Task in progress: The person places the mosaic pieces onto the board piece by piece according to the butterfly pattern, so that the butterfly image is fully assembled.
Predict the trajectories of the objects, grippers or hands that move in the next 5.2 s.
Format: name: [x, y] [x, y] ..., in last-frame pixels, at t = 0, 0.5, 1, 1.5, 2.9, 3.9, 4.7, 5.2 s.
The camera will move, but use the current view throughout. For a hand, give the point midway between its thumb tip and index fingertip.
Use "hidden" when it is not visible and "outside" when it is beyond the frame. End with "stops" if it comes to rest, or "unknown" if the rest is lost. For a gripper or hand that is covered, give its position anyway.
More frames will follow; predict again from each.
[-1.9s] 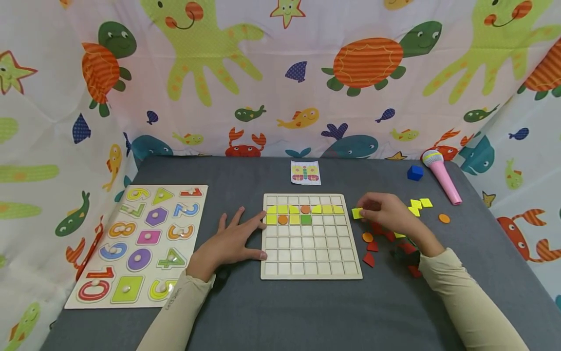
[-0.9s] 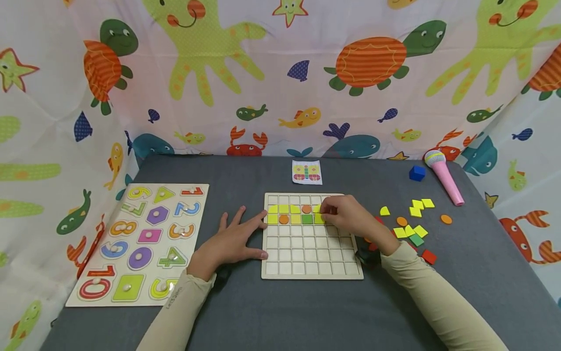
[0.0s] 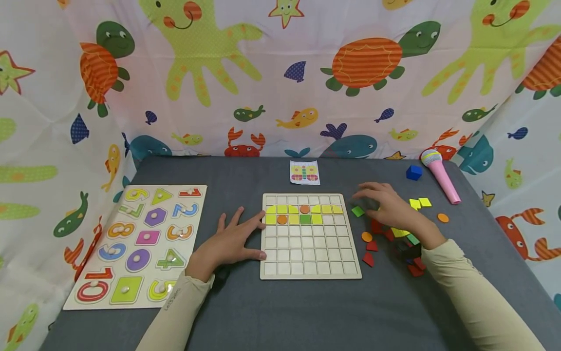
yellow square tile: [424, 202] [424, 202] [424, 202] [424, 202] [424, 202] hidden [425, 206] [408, 205]
right hand: [361, 205] [388, 202] [394, 220] [393, 210] [331, 218] [393, 199] [422, 205] [407, 203]

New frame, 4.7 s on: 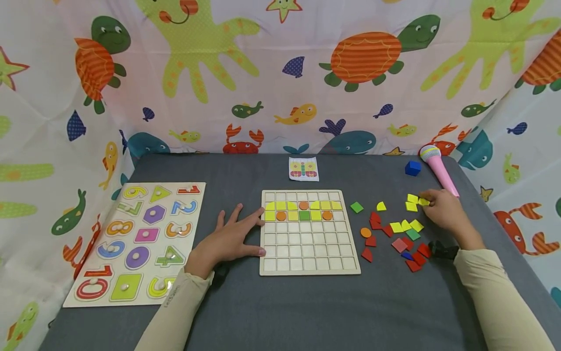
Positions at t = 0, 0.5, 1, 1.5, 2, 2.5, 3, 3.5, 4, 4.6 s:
yellow square tile: [423, 202] [406, 200] [367, 201] [343, 212] [337, 215] stops
right hand: [420, 201] [406, 199] [370, 200] [347, 210] [341, 214] [355, 207] [372, 203] [381, 202] [394, 199] [381, 206]

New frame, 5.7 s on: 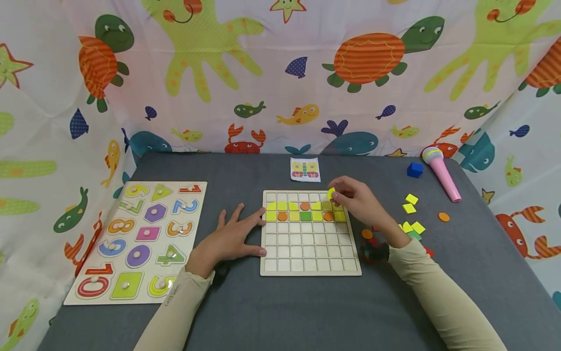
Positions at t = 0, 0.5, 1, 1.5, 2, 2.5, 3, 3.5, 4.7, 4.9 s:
yellow quarter-circle tile: [331, 193] [292, 203] [272, 218] [271, 225] stops
yellow square tile: [411, 199] [411, 199] [411, 199] [411, 199] [411, 199] [411, 199] [411, 199] [411, 199] [407, 205] [399, 206]
yellow square tile: [409, 209] [409, 209] [409, 209] [409, 209] [409, 209] [409, 209] [409, 209] [409, 209] [403, 214] [400, 216]
right hand: [333, 191] [295, 202] [279, 218] [276, 224] [276, 224] [290, 219] [323, 207] [355, 204] [403, 204] [395, 205]

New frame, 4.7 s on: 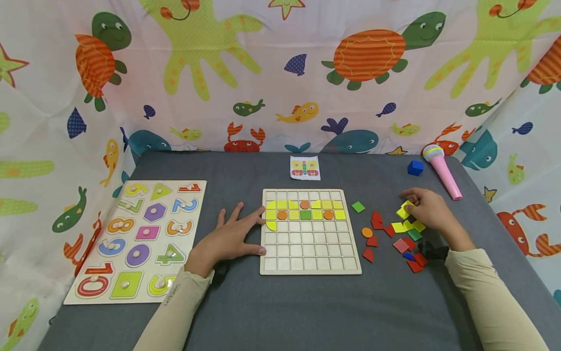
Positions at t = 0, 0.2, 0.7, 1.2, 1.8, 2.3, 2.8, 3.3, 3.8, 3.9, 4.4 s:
yellow square tile: [408, 204] [399, 205] [359, 205] [316, 209] [286, 218] [282, 225] stops
right hand: [403, 202] [396, 204] [362, 203] [319, 208] [290, 219] [284, 222] [285, 223] [304, 216] [334, 210] [341, 210] [376, 204]

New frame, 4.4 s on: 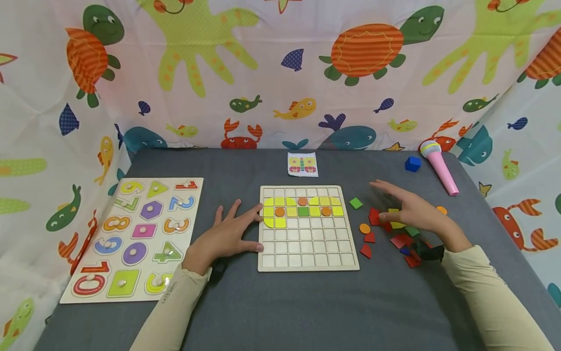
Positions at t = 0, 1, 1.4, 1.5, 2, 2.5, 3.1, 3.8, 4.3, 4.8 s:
yellow square tile: [394, 212] [394, 203] [380, 194] [373, 193] [331, 198] [303, 211] [292, 222] stops
right hand: [374, 201] [391, 204] [379, 192] [373, 191] [335, 197] [308, 209] [296, 219] [297, 221] [319, 214] [341, 204]

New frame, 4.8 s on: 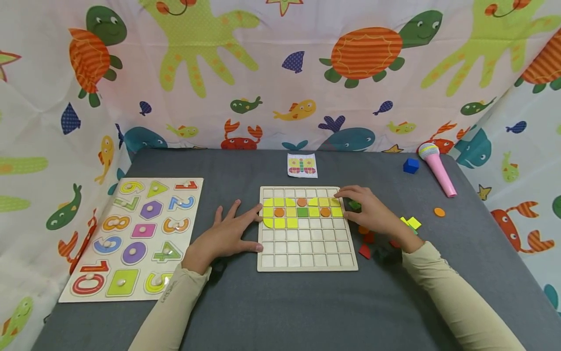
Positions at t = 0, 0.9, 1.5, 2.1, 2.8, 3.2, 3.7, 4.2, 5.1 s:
green square tile: [354, 205] [350, 202] [318, 211] [303, 222] stops
right hand: [340, 205] [352, 200] [325, 209] [309, 220] [315, 217] [334, 214] [354, 214] [377, 213] [392, 210]

